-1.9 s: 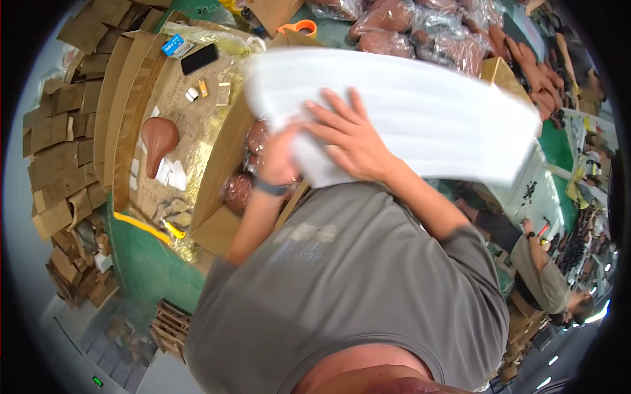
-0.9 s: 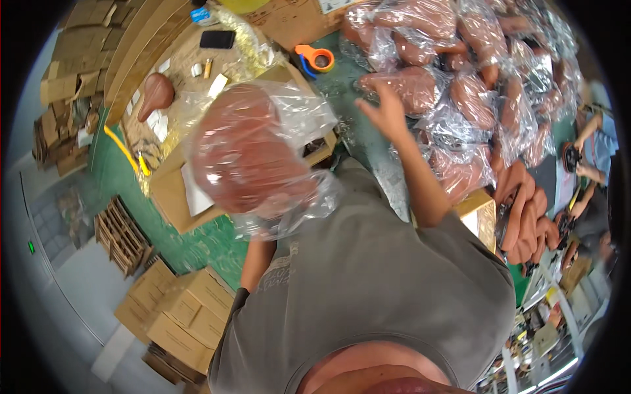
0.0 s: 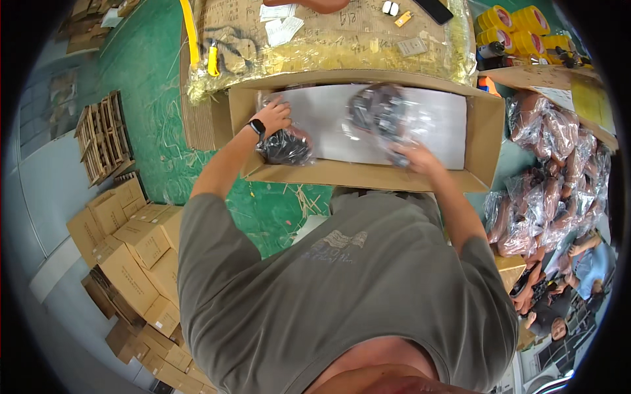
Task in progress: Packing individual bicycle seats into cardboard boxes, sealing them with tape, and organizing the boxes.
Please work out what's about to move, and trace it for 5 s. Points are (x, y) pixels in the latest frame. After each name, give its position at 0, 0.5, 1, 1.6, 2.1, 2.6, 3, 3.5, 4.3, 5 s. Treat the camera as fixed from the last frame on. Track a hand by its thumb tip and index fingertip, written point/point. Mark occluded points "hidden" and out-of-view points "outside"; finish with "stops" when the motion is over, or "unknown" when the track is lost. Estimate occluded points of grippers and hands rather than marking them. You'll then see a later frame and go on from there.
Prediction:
brown seat in plastic bag: (284, 140) (295, 123) stops
brown seat in plastic bag: (383, 115) (322, 116) stops
brown seat in plastic bag: hidden (537, 232) (546, 240) (472, 144) (367, 138) (353, 132) (354, 118) (354, 118) (354, 118) hidden
brown seat in plastic bag: hidden hidden (525, 260) (511, 224) (481, 170) (386, 112) stops
brown seat in plastic bag: hidden hidden hidden (540, 193) (540, 193) (540, 193) (528, 183) (512, 215) (415, 148) hidden
brown seat in plastic bag: hidden hidden (524, 249) (524, 249) (524, 249) (524, 249) (524, 249) (523, 245) (449, 142) (416, 121)
brown seat in plastic bag: hidden hidden hidden (555, 217) (555, 217) (555, 217) (555, 217) (555, 217) (506, 190) (510, 189)
left hand: (283, 120)/(290, 117) (292, 137)/(288, 123) (515, 235)/(513, 226) (479, 211)/(477, 197) (370, 115)/(374, 114) (372, 141)/(380, 118) (513, 192)/(508, 171) (497, 241)/(502, 214) (446, 115)/(449, 103) (365, 174)/(350, 155)
right hand: (397, 154)/(392, 147) (440, 170)/(444, 158) (532, 247)/(552, 247) (492, 227)/(510, 240) (474, 192)/(469, 184) (504, 170)/(518, 178) (512, 191)/(514, 184) (507, 234)/(521, 250) (513, 182)/(527, 173) (431, 137)/(456, 117)

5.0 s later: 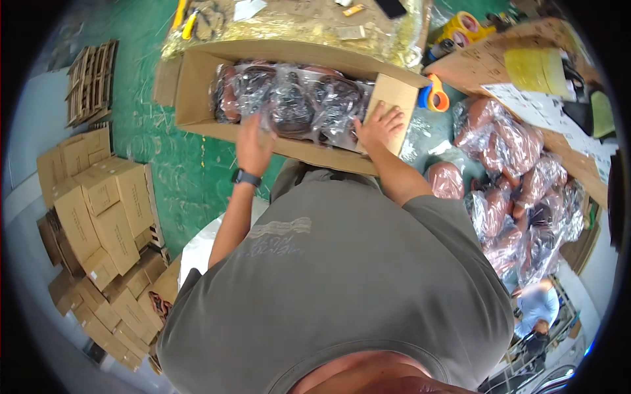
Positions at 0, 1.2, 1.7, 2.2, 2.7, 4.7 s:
long cardboard box: (296, 103) (280, 92) (289, 97) (303, 103) (279, 130) (180, 102)
orange and blue tape dispenser: (434, 95) (434, 95) (434, 95) (430, 87) (379, 91) (162, 100)
left hand: (269, 135)/(255, 114) (297, 120)/(305, 101) (288, 107)/(295, 74) (282, 104)/(306, 65) (277, 137)/(296, 103) (158, 101)/(168, 89)
right hand: (355, 117)/(385, 101) (317, 48)/(320, 27) (304, 109)/(311, 85) (425, 96)/(439, 95) (374, 95)/(397, 93) (187, 112)/(173, 97)

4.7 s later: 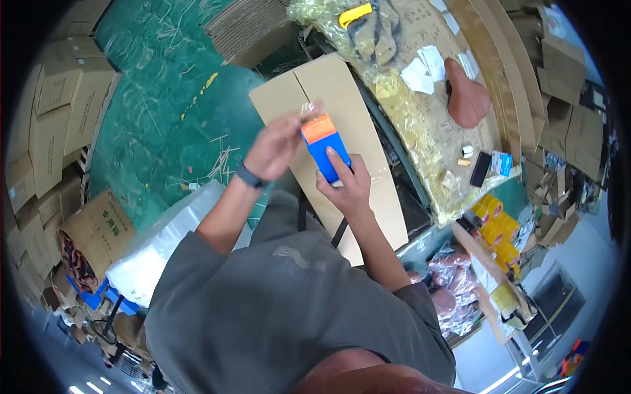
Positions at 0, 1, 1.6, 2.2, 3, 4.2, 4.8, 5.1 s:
long cardboard box: (330, 158) (346, 187) (368, 207) (346, 176) (341, 166) (368, 208) stops
orange and blue tape dispenser: (326, 148) (385, 265) (379, 246) (464, 210) stops
small white label: hidden hidden hidden (443, 108) (438, 96) (406, 321) (412, 330) (403, 330)
left hand: (293, 112)/(312, 103) (382, 222)/(387, 202) (392, 225)/(393, 206) (389, 229)/(393, 205) (341, 104)/(333, 78) (391, 302)/(406, 290) (398, 312)/(399, 308) (389, 314)/(386, 306)
right hand: (323, 171)/(330, 147) (376, 272)/(384, 261) (369, 255)/(374, 249) (456, 216)/(465, 208) (412, 97)/(415, 94) (391, 312)/(388, 312) (396, 316)/(392, 318) (386, 318)/(383, 317)

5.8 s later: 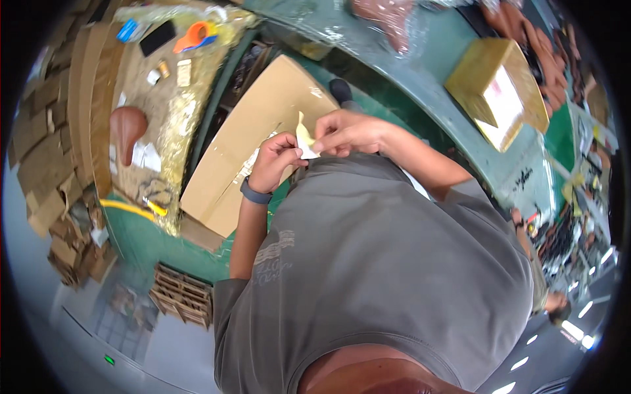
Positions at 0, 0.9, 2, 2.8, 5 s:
long cardboard box: (256, 153) (256, 153) (270, 151) (252, 238) (289, 351)
small white label: (306, 144) (296, 100) hidden hidden hidden
left hand: (298, 150)/(301, 148) (285, 123)/(287, 114) (195, 218)/(200, 222) (232, 259)/(245, 254) (318, 341)/(318, 337)
right hand: (316, 148)/(322, 145) (297, 77)/(296, 87) (295, 80)/(291, 93) (169, 305)/(179, 296) (286, 356)/(290, 352)

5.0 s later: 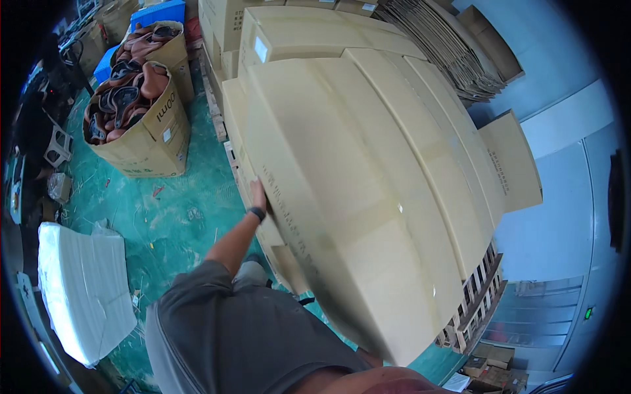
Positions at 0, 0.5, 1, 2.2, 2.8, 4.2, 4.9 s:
left hand: (253, 177)/(260, 174) (266, 174)/(278, 175) (269, 297)/(277, 300) outside outside unknown
right hand: (372, 203)/(355, 200) (392, 216)/(377, 210) (352, 314)/(349, 315) outside/(135, 392) unknown

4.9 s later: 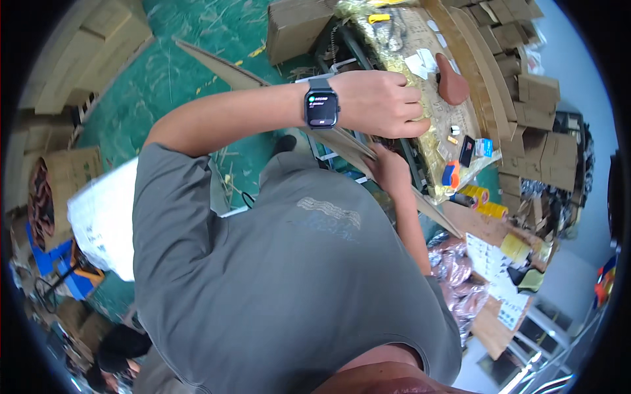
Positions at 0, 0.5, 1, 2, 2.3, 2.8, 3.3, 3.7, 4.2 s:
orange and blue tape dispenser: (451, 174) (451, 174) (451, 174) (451, 174) (451, 174) (451, 174) (447, 174) (420, 118) (377, 159)
long cardboard box: (330, 138) (291, 137) (297, 142) (362, 129) (352, 132) (381, 137) (375, 149) (367, 132) (363, 118)
left hand: (401, 122)/(414, 120) (373, 103)/(390, 100) (337, 93)/(354, 79) (274, 41)/(298, 18) (296, 85)/(303, 73) (335, 98)/(362, 73) (355, 120)/(374, 99) (364, 129)/(392, 104) (367, 124)/(394, 99)
right hand: (365, 158)/(373, 149) (372, 192)/(370, 183) (384, 200)/(388, 186) (449, 206)/(450, 210) (380, 186)/(403, 185) (416, 143)/(424, 141) (450, 178)/(454, 177) (433, 110)/(434, 115) (384, 147)/(387, 153)

